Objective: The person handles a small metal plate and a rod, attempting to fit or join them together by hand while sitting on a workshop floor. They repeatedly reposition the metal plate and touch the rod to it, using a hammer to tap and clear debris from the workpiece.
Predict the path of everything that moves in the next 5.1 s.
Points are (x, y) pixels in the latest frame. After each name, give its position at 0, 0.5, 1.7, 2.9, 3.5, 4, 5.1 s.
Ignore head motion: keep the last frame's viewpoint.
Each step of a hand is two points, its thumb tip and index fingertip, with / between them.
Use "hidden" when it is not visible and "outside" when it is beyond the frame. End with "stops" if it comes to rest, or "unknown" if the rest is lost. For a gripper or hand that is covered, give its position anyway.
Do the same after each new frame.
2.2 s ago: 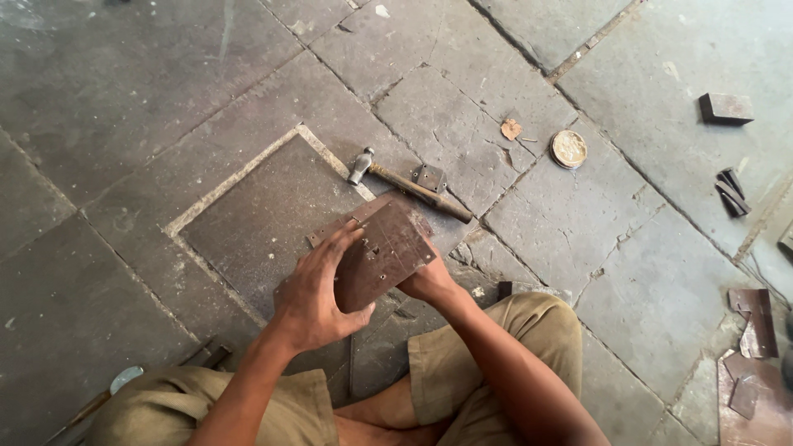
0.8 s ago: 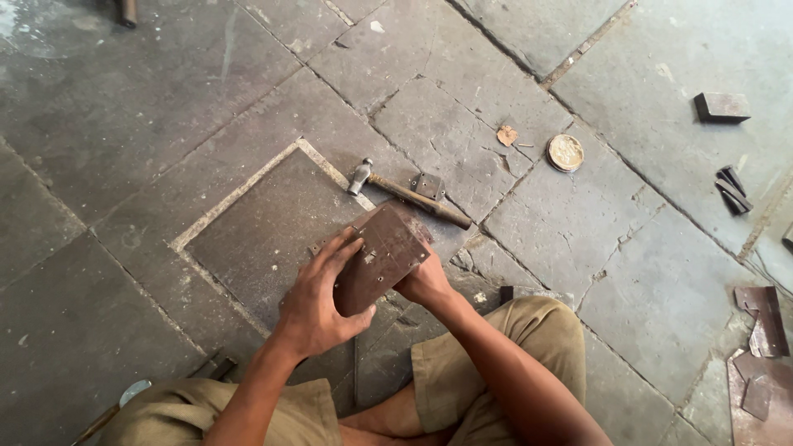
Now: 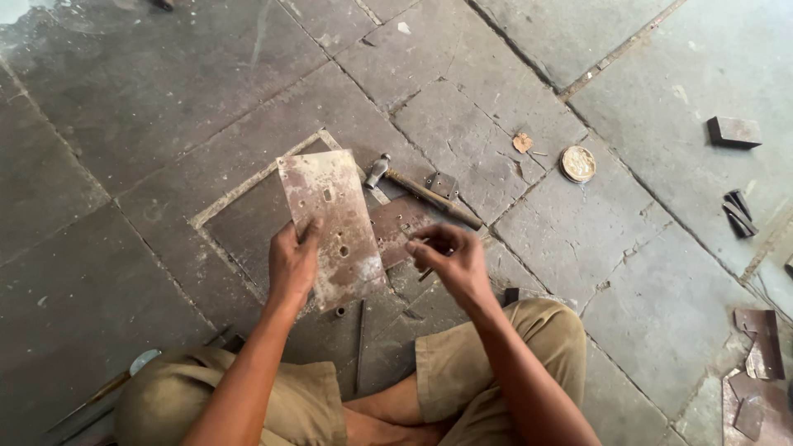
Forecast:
rusty rectangular metal plate with holes: (331, 227) (350, 221) (347, 216) (363, 219) (357, 208) (354, 206) (327, 218)
T-handle tap wrench with thin rod tip: (434, 249) (367, 262) (366, 260) (388, 258) (384, 245) (380, 248) (370, 231)
left hand: (318, 222)/(314, 248) (336, 229)/(334, 241) (335, 222)/(331, 226) (352, 250)/(351, 219) (360, 256)/(356, 206) (354, 255)/(341, 207) (331, 245)/(346, 223)
right hand: (412, 245)/(414, 237) (369, 271)/(351, 243) (389, 241)/(386, 219) (395, 239)/(368, 242) (401, 225)/(384, 219) (395, 226)/(374, 234) (400, 249)/(399, 214)

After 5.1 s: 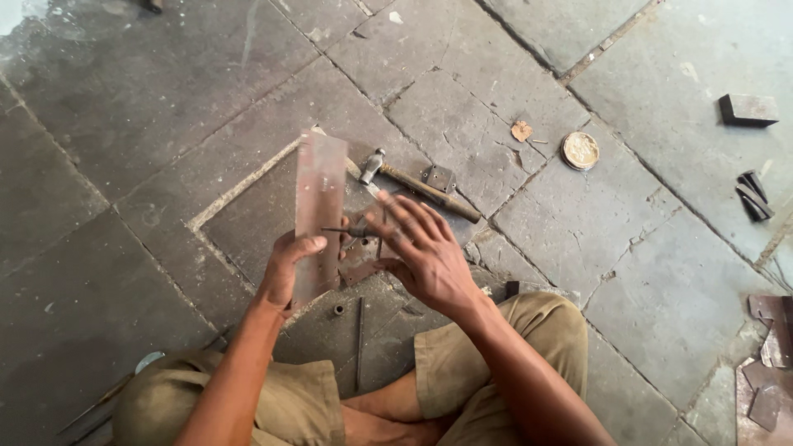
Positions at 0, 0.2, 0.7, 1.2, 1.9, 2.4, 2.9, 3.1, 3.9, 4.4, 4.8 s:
rusty rectangular metal plate with holes: (318, 217) (334, 207) (349, 209) (352, 211) (373, 223) (347, 206) (371, 219) (333, 216) (322, 217) (326, 221) (339, 215)
T-handle tap wrench with thin rod tip: (358, 230) (366, 234) (371, 244) (375, 242) (393, 251) (373, 243) (391, 253) (359, 236) (353, 231) (361, 235) (371, 234)
left hand: (323, 244)/(340, 221) (338, 257)/(332, 210) (346, 266)/(335, 211) (349, 266)/(337, 209) (358, 276)/(353, 219) (346, 266)/(335, 212) (360, 272)/(349, 217) (340, 249)/(345, 226) (336, 252)/(342, 218) (341, 251)/(348, 224) (348, 251)/(352, 218)
right hand: (389, 248)/(388, 212) (383, 222)/(367, 223) (387, 214)/(370, 217) (395, 222)/(379, 226) (389, 226)/(385, 222) (389, 219)/(362, 234) (388, 235)/(380, 220) (374, 258)/(373, 229) (390, 266)/(389, 219) (394, 233)/(396, 204) (395, 238)/(393, 229)

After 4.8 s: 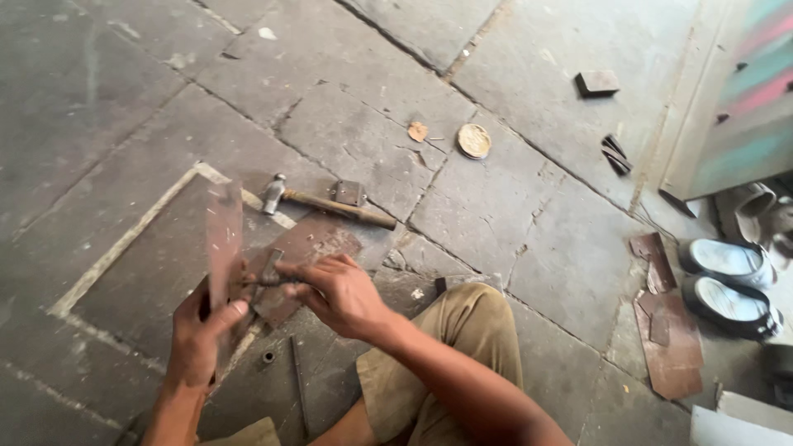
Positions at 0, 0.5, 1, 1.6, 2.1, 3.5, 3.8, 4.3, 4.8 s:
rusty rectangular metal plate with holes: (224, 266) (237, 242) (243, 281) (223, 285) (226, 273) (233, 279) (210, 287) stops
T-handle tap wrench with thin rod tip: (268, 279) (285, 269) (288, 306) (266, 298) (273, 290) (275, 296) (252, 295) (251, 296) (258, 296)
left hand: (244, 306)/(243, 265) (247, 301)/(239, 262) (265, 332)/(256, 292) (245, 318)/(243, 288) (247, 323)/(231, 274) (252, 326)/(234, 273) (224, 322)/(235, 282) stops
right hand: (296, 278)/(294, 266) (296, 245)/(279, 267) (305, 271)/(300, 314) (277, 304)/(282, 274) (304, 291)/(310, 266) (304, 262)/(298, 306) (301, 336)/(306, 271) (302, 339)/(300, 285) (297, 326)/(294, 280)

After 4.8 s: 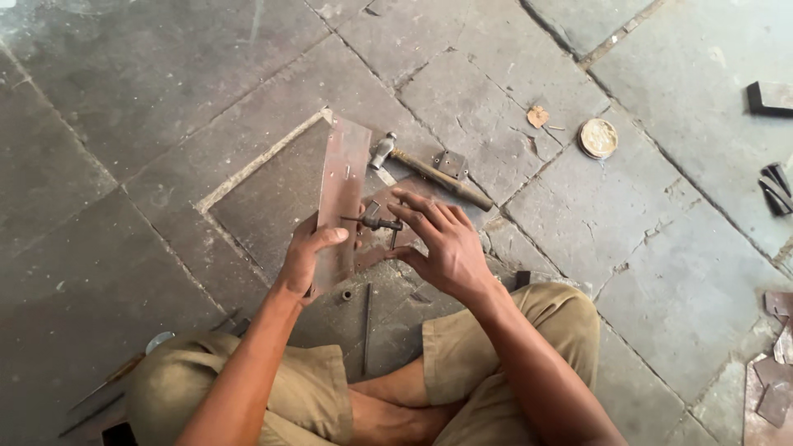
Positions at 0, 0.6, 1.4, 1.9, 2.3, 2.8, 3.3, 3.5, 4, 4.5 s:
rusty rectangular metal plate with holes: (341, 202) (340, 197) (380, 192) (377, 191) (366, 192) (407, 221) (396, 212) (391, 205) (401, 218) (408, 221)
T-handle tap wrench with thin rod tip: (373, 222) (375, 218) (390, 230) (390, 228) (379, 228) (392, 234) (403, 240) (394, 243) (398, 248) hidden
left hand: (343, 233)/(358, 209) (344, 234)/(354, 204) (367, 251)/(351, 193) (369, 251)/(357, 193) (366, 243)/(348, 202) (382, 273)/(366, 196) (394, 268)/(369, 206) (393, 261)/(364, 205) (396, 271)/(371, 212) (396, 279)/(372, 208)
right hand: (397, 258)/(405, 217) (398, 254)/(407, 215) (403, 205)/(392, 235) (404, 210)/(398, 244) (407, 230)/(379, 217) (382, 262)/(375, 240) (390, 255)/(390, 235) (385, 253)/(381, 228) (391, 252)/(390, 227) (381, 247)/(386, 226)

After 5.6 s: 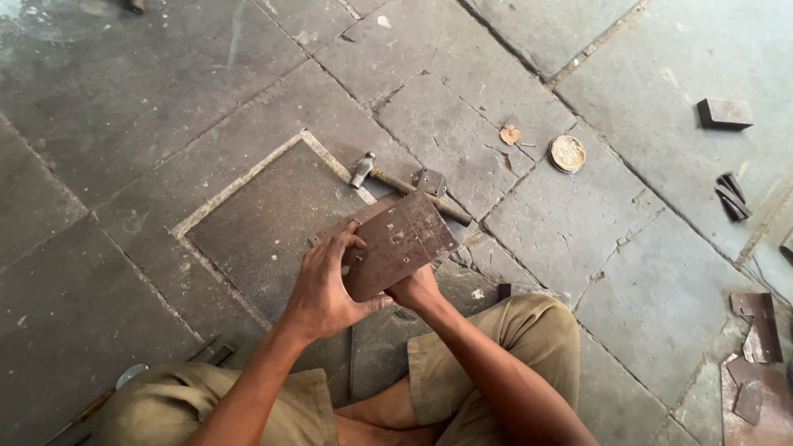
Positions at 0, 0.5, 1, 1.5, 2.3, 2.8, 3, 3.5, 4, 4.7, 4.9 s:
rusty rectangular metal plate with holes: (396, 245) (375, 225) (380, 227) (378, 225) (377, 227) (325, 220) (310, 233) (328, 218) (348, 212) (348, 201) (349, 191)
T-handle tap wrench with thin rod tip: hidden (382, 256) (382, 259) (385, 257) (383, 259) (399, 250) (424, 213) (365, 277) (354, 276) (356, 260) (361, 257)
left hand: (389, 306)/(355, 228) (375, 279)/(344, 229) (379, 282)/(347, 234) (378, 280)/(346, 232) (376, 278)/(341, 233) (339, 253)/(322, 235) (314, 250)/(306, 244) (311, 231)/(310, 254) (324, 236)/(327, 246) (326, 226)/(323, 231) (327, 226)/(324, 231)
right hand: (374, 273)/(372, 254) (367, 271)/(360, 244) (377, 265)/(385, 255) (370, 265)/(364, 243) (379, 269)/(390, 248) (386, 255)/(399, 239) (414, 219)/(426, 209) (360, 280)/(365, 272) (359, 286)/(351, 267) (362, 269)/(356, 248) (361, 249)/(355, 241)

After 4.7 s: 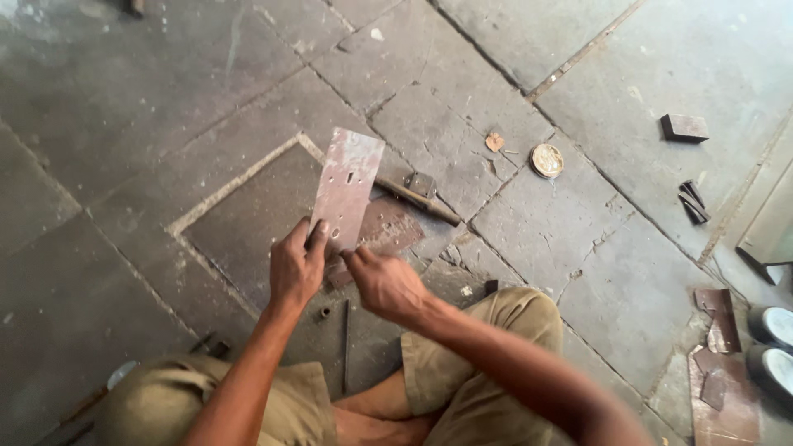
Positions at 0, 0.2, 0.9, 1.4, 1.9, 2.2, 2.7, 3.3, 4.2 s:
rusty rectangular metal plate with holes: (343, 196) (344, 186) (343, 185) (342, 183) (330, 183) (319, 194) (326, 189) (339, 191) (324, 186)
T-handle tap wrench with thin rod tip: (348, 255) (353, 253) (365, 251) (350, 251) (360, 245) (357, 242) (354, 250) (360, 246) (353, 245)
left hand: (321, 218)/(317, 225) (322, 219)/(317, 226) (325, 212)/(324, 224) (325, 210)/(320, 219) (316, 209)/(316, 216) (307, 210)/(313, 227) (315, 216)/(316, 225) (326, 216)/(323, 227) (313, 209)/(313, 226)
right hand: (354, 264)/(348, 243) (353, 244)/(346, 238) (358, 244)/(361, 230) (342, 244)/(346, 230) (371, 233)/(358, 238) (361, 261)/(354, 215) (363, 236)/(355, 230) (370, 223)/(353, 234) (363, 259)/(358, 230)

